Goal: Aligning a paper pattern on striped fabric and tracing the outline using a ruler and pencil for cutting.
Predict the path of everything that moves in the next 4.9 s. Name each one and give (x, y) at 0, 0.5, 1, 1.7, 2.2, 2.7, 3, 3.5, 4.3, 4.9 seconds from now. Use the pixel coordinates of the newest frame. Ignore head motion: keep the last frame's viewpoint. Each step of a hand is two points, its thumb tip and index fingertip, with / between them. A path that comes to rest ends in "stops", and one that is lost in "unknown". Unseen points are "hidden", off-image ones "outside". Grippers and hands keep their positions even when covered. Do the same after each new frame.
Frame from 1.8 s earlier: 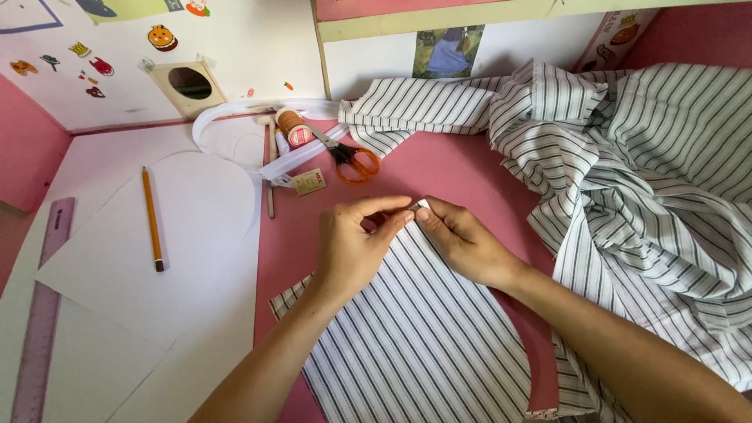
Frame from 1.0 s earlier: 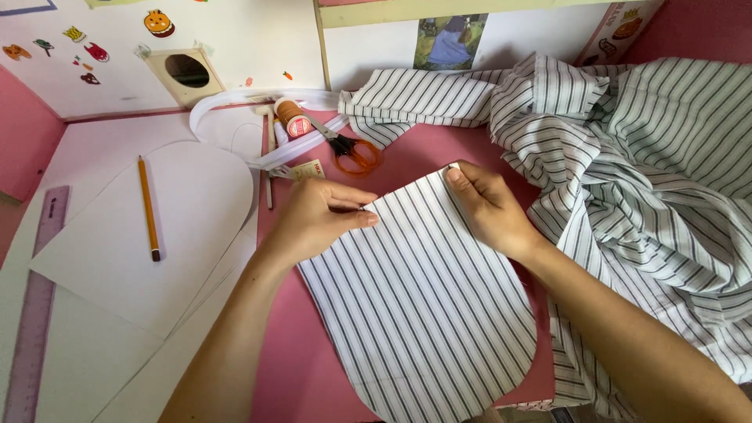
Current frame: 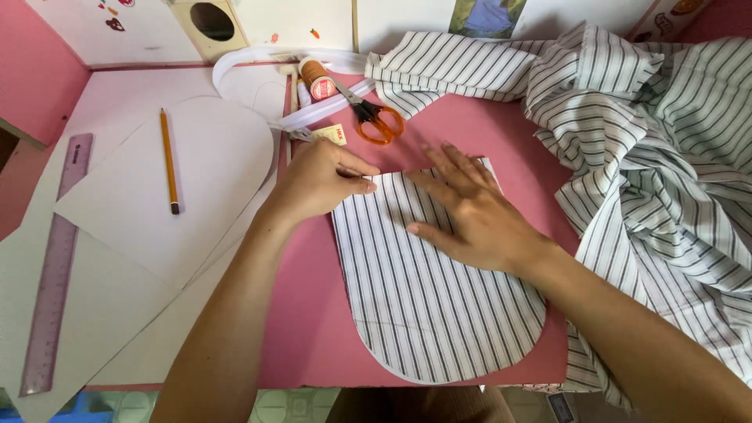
U-shaped striped fabric piece: (435, 276) (437, 273) (449, 276) (451, 262) (452, 261) (452, 259) (451, 260) (440, 258) (407, 245) (426, 258)
left hand: (371, 189)/(380, 169) (371, 180)/(381, 165) (403, 170)/(412, 124) (385, 152)/(378, 129) (383, 146)/(383, 129) (376, 138)/(381, 127) (379, 144)/(382, 135) (382, 144)/(372, 115) (346, 139)/(340, 114) (348, 174)/(359, 147)
right hand: (411, 230)/(407, 175) (411, 227)/(405, 181) (445, 179)/(446, 167) (462, 161)/(462, 160) (465, 162)/(462, 156) (466, 161)/(460, 153) (467, 161)/(461, 155) (469, 161)/(462, 155) (500, 167)/(493, 154) (480, 174)/(470, 158)

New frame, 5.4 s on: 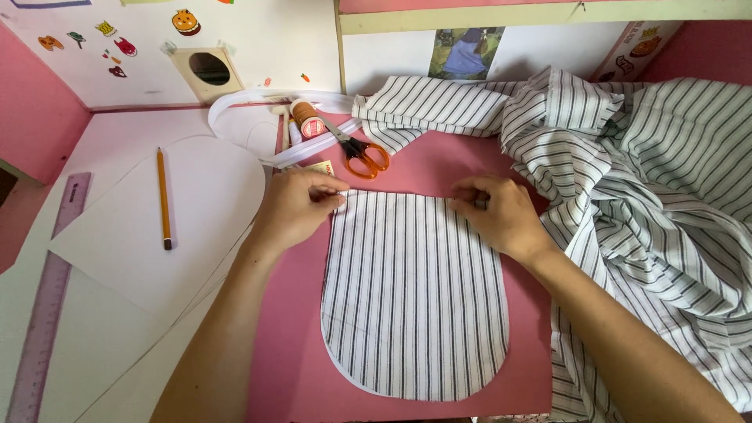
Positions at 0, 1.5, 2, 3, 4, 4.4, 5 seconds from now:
left hand: (342, 203)/(350, 188) (346, 199)/(343, 191) (347, 197)/(344, 192) (345, 196)/(343, 191) (344, 196)/(344, 191) (341, 195)/(342, 193) outside/(492, 372)
right hand: (452, 205)/(453, 192) (463, 217)/(462, 204) (474, 204)/(468, 192) (474, 202)/(466, 194) (443, 202)/(437, 188) (389, 297)/(367, 249) (396, 316)/(365, 260)

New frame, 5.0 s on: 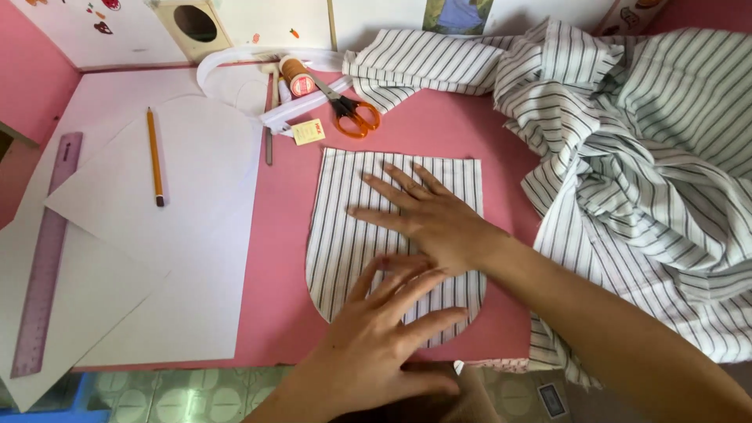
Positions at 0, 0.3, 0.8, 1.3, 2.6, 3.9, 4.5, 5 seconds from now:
left hand: (462, 386)/(467, 311) (444, 339)/(445, 341) (353, 332)/(344, 308) (317, 313)/(328, 300) (428, 383)/(434, 327) (463, 356)/(484, 311) (451, 343)/(481, 309) (482, 405)/(484, 316)
right hand: (381, 265)/(350, 211) (379, 264)/(351, 212) (378, 268)/(352, 214) (381, 262)/(355, 213) (384, 265)/(359, 210) (391, 198)/(393, 155) (473, 164)/(477, 168) (478, 161)/(477, 168)

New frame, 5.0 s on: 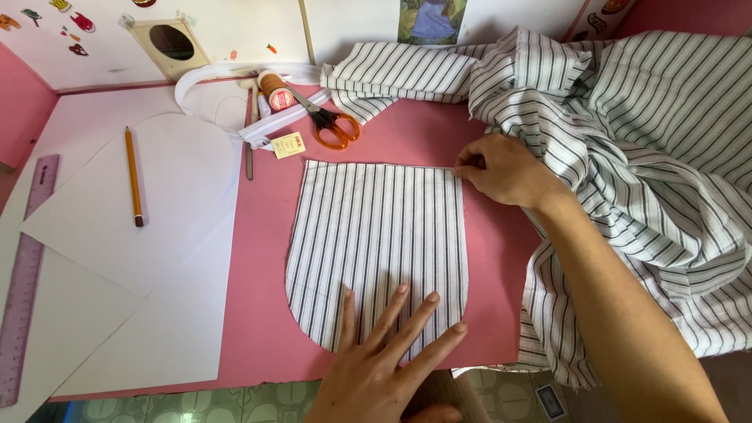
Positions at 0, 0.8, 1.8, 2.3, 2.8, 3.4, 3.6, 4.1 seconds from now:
left hand: (465, 416)/(463, 325) (354, 334)/(340, 268) (325, 233)/(304, 191) (320, 171)/(320, 161) stops
right hand: (455, 169)/(455, 175) (460, 166)/(458, 172) (460, 163)/(460, 169) (462, 165)/(458, 163) (460, 162)/(454, 161) (458, 161)/(454, 154) (456, 162)/(452, 157) (461, 162)/(465, 163)

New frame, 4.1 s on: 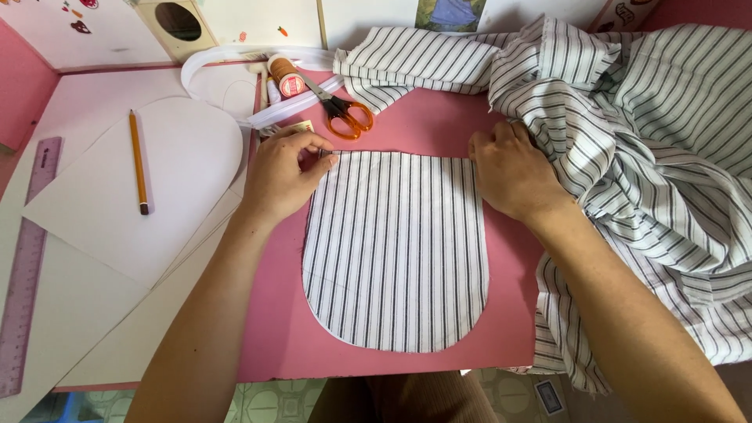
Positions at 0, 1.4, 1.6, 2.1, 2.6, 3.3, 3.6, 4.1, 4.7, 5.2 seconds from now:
U-shaped striped fabric piece: (396, 247) (390, 245) (398, 248) (399, 247) (429, 205) (428, 226) (409, 264) (407, 275) (392, 263) (395, 254)
left hand: (334, 160)/(333, 149) (463, 356)/(479, 306) (456, 340)/(478, 306) (483, 357)/(459, 330) (416, 230)/(423, 218) (349, 270)/(332, 230) (321, 303)/(324, 276) (329, 295)/(318, 249) (346, 167)/(338, 159) (340, 160)/(326, 155)
right hand: (480, 156)/(484, 157) (491, 165)/(479, 156) (492, 163)/(481, 156) (489, 167)/(480, 152) (483, 101)/(468, 108) (463, 136)/(456, 139) (473, 187)/(438, 139) (421, 192)/(412, 159) (455, 190)/(448, 169) (462, 165)/(469, 166)

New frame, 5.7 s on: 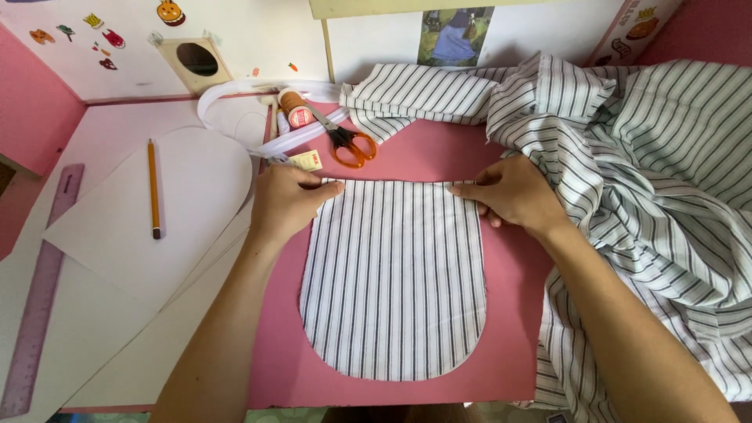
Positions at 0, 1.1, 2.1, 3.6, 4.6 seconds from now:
left hand: (340, 186)/(330, 186) (322, 184)/(318, 178) (334, 186)/(340, 179) (329, 182)/(325, 179) (369, 357)/(376, 284)
right hand: (456, 193)/(467, 196) (475, 186)/(481, 173) (378, 260)/(372, 202) (374, 256)/(360, 202) (389, 249)/(367, 212)

